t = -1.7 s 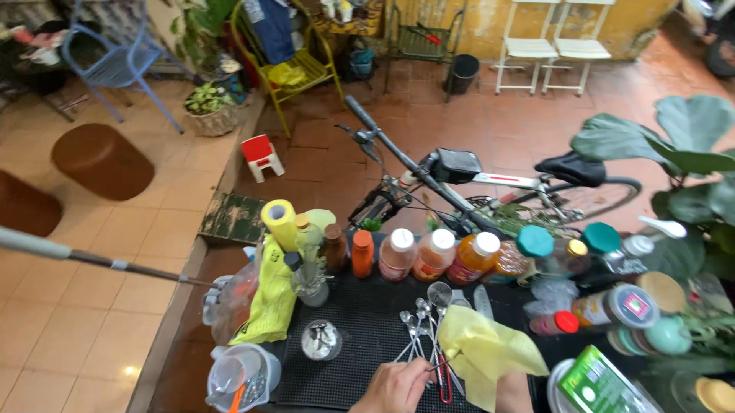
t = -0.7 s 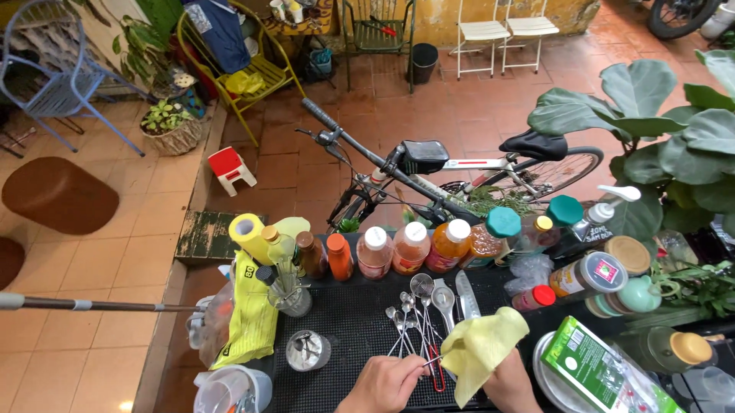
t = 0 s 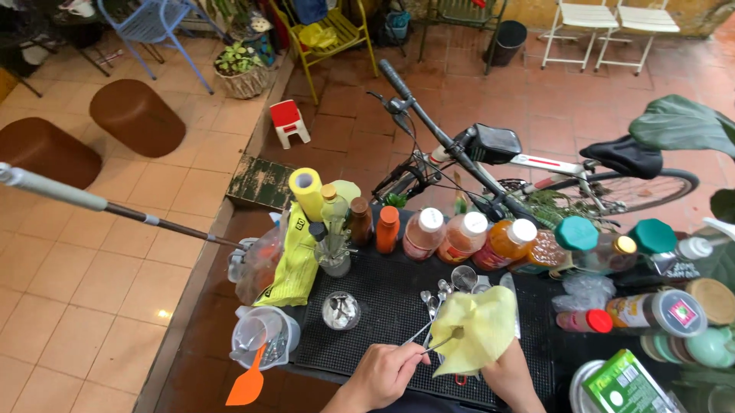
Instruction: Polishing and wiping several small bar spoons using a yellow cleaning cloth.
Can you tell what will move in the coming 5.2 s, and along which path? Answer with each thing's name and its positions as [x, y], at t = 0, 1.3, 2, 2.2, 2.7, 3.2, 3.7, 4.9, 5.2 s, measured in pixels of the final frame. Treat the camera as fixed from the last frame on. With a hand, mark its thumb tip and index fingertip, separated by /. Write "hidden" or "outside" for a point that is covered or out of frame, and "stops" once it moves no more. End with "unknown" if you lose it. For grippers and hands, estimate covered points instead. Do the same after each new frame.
yellow cleaning cloth: [474, 328] [443, 332] [465, 311] [451, 321] [446, 324] [463, 323] [479, 323] [400, 349] [413, 348]
small metal bar spoon: [439, 343] [401, 339] [423, 336] [419, 337] [417, 337] [423, 343] hidden [356, 333] [364, 330]
left hand: [420, 358]/[423, 359] [394, 341]/[399, 343] [404, 349]/[412, 354] [402, 345]/[410, 352] [404, 341]/[413, 345] [410, 349]/[415, 354] [404, 349]/[397, 368] [326, 307]/[333, 295] [329, 307]/[336, 295]
right hand: [472, 341]/[469, 318] [418, 343]/[426, 320] [444, 327]/[456, 306] [444, 326]/[448, 306] [446, 330]/[444, 314] [463, 327]/[465, 307] [459, 332]/[474, 308] [387, 374]/[381, 363] [396, 368]/[394, 343]

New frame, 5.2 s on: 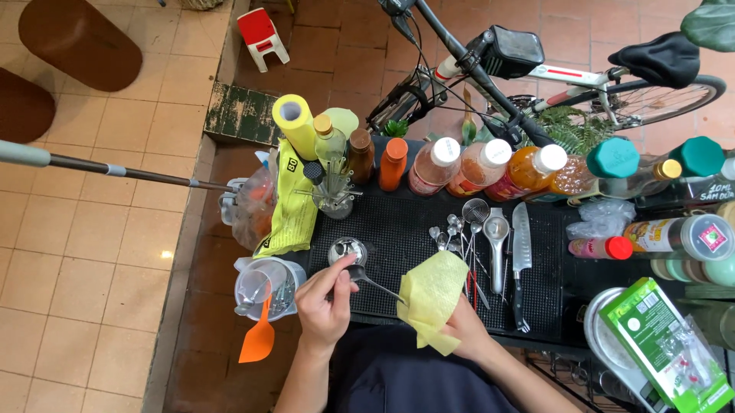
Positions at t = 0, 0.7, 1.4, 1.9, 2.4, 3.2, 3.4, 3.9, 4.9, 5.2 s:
yellow cleaning cloth: [433, 297] [434, 291] [421, 315] [429, 303] [442, 298] [483, 270] [500, 274] [524, 276] [511, 280] [511, 283]
small metal bar spoon: [381, 287] [383, 284] [375, 292] [390, 282] [412, 296] [444, 316] [446, 303] [410, 253] stops
left hand: [344, 269]/[350, 255] [355, 269]/[360, 255] [346, 265]/[350, 252] [379, 271]/[386, 258] [416, 293]/[425, 275] [441, 321]/[431, 338] [440, 313]/[432, 332] [411, 279]/[417, 293] [352, 260]/[349, 253] [358, 260]/[354, 252]
right hand: [416, 318]/[412, 294] [415, 308]/[407, 289] [409, 328]/[402, 307] [416, 313]/[412, 288] [437, 294]/[428, 277] [463, 275]/[473, 254] [481, 273]/[497, 248] [533, 269]/[530, 249] [522, 267]/[509, 244] [513, 264]/[500, 246]

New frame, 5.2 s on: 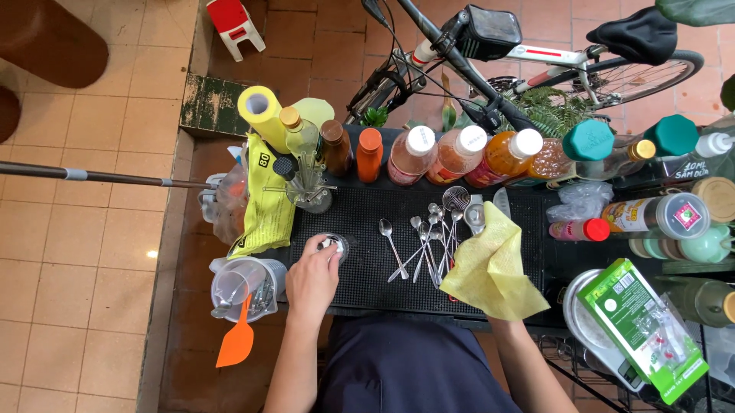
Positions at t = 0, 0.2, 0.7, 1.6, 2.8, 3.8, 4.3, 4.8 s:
yellow cleaning cloth: [494, 268] [493, 269] [491, 270] [421, 299] [420, 290] [423, 303] [421, 302] [428, 306]
small metal bar spoon: hidden hidden hidden [386, 279] [390, 287] [381, 297] [380, 296] [373, 306]
left hand: [337, 254]/[333, 246] [341, 255]/[336, 247] [334, 255]/[333, 252] [384, 290]/[380, 282] [385, 280]/[383, 275] [358, 298]/[368, 287] [360, 288]/[366, 279] [394, 298]/[395, 290]
right hand: [495, 250]/[483, 233] [485, 255]/[476, 236] [452, 274]/[449, 251] [409, 313]/[402, 291] [411, 305]/[404, 292] [409, 307]/[400, 298] [407, 318]/[401, 303] [404, 317]/[403, 288]

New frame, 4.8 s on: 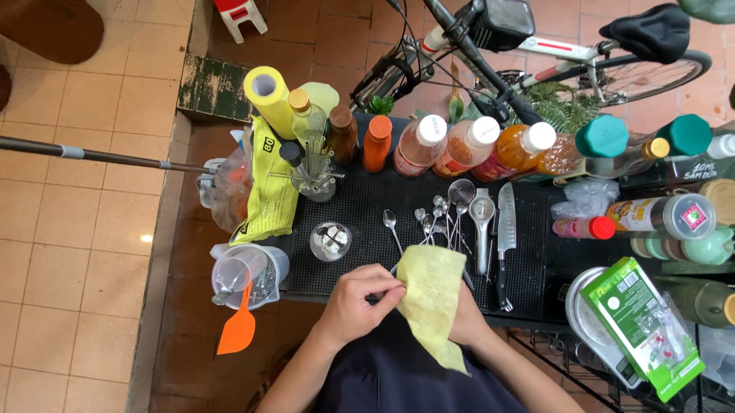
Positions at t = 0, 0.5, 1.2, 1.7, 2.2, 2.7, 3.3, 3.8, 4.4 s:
yellow cleaning cloth: [433, 298] [435, 283] [461, 269] [461, 264] [456, 260] [431, 274] [455, 262] [469, 284] [458, 258]
small metal bar spoon: [378, 297] hidden hidden hidden hidden [447, 260] [448, 259] hidden hidden
left hand: [401, 289]/[402, 282] [404, 282]/[407, 260] [409, 285]/[414, 287] [417, 302]/[412, 303] [411, 293]/[416, 297] [403, 292]/[408, 298] [408, 287]/[419, 287] [418, 305]/[429, 315] [418, 290]/[409, 292]
right hand: [408, 309]/[408, 279] [421, 284]/[414, 265] [472, 253]/[452, 250] [467, 245]/[450, 237] [464, 256]/[454, 237] [450, 283]/[432, 266] [459, 262]/[455, 245] [456, 263]/[458, 245] [460, 261]/[462, 246]

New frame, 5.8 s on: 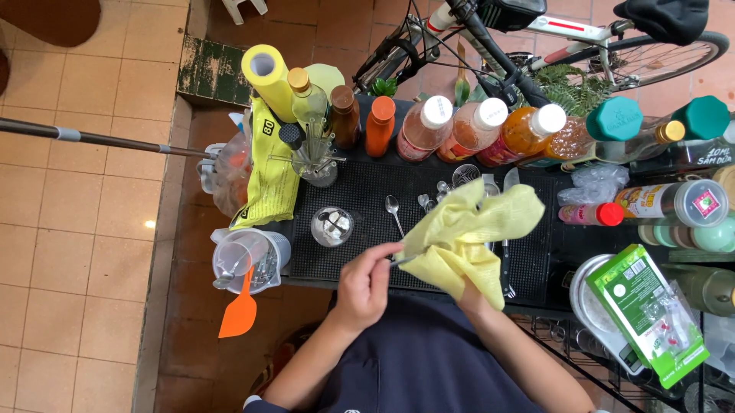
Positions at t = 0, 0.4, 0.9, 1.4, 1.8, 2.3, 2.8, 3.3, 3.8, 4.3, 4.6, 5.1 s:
yellow cleaning cloth: [469, 239] [460, 244] [485, 234] [475, 244] [478, 235] [459, 244] [433, 282] [427, 285] [429, 280] [426, 282] [426, 279] [427, 271]
small metal bar spoon: [402, 260] [406, 262] [419, 268] [421, 270] [422, 272] [409, 272] [398, 272] [385, 267] [388, 269] [378, 275] [386, 274] [395, 273]
left hand: [384, 257]/[395, 243] [399, 263]/[407, 245] [414, 272]/[420, 253] [416, 272]/[422, 253] [417, 277]/[424, 259] [408, 270]/[408, 253] [394, 265]/[384, 270] [360, 246]/[356, 253] [365, 255]/[360, 262] [349, 256]/[346, 263] [370, 263]/[365, 270] [380, 267]/[373, 274]
right hand: [452, 259]/[444, 240] [440, 269]/[436, 252] [466, 257]/[452, 240] [475, 256]/[458, 238] [466, 258]/[462, 236] [435, 267]/[445, 237] [420, 297]/[409, 284] [412, 309]/[404, 290] [414, 310]/[408, 284] [409, 313]/[400, 286] [411, 307]/[404, 286] [414, 300]/[409, 276]

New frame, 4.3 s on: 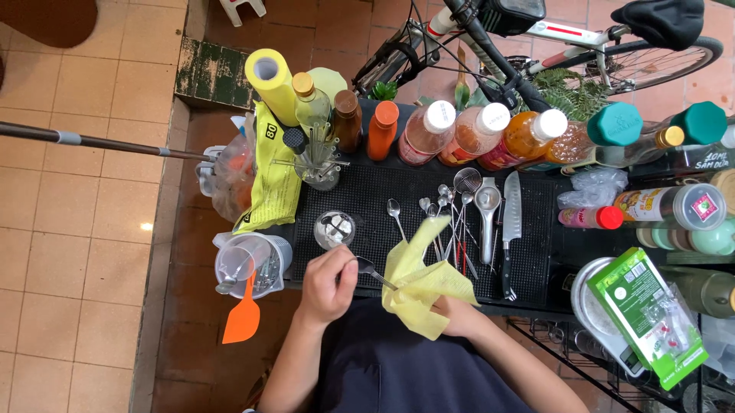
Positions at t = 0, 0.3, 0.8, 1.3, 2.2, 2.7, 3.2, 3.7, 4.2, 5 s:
yellow cleaning cloth: [427, 285] [427, 281] [428, 274] [426, 255] [466, 277] [460, 271] [474, 258] [469, 252] [497, 252] [481, 257]
small metal bar spoon: [380, 278] [389, 277] [397, 276] [384, 250] hidden hidden hidden hidden [447, 262] hidden
left hand: [353, 259]/[350, 266] [374, 267]/[368, 273] [383, 270]/[376, 277] [355, 241]/[353, 248] [448, 268]/[443, 268] [451, 277]/[462, 266] [463, 310]/[459, 285] [459, 313]/[463, 318] [433, 274]/[437, 289] [455, 281]/[453, 296]
right hand: [411, 315]/[401, 289] [412, 310]/[405, 288] [416, 302]/[410, 278] [414, 281]/[409, 259] [450, 286]/[443, 274] [444, 289]/[440, 272] [486, 258]/[473, 243] [470, 250]/[465, 245] [477, 253]/[479, 243] [458, 276]/[463, 260]

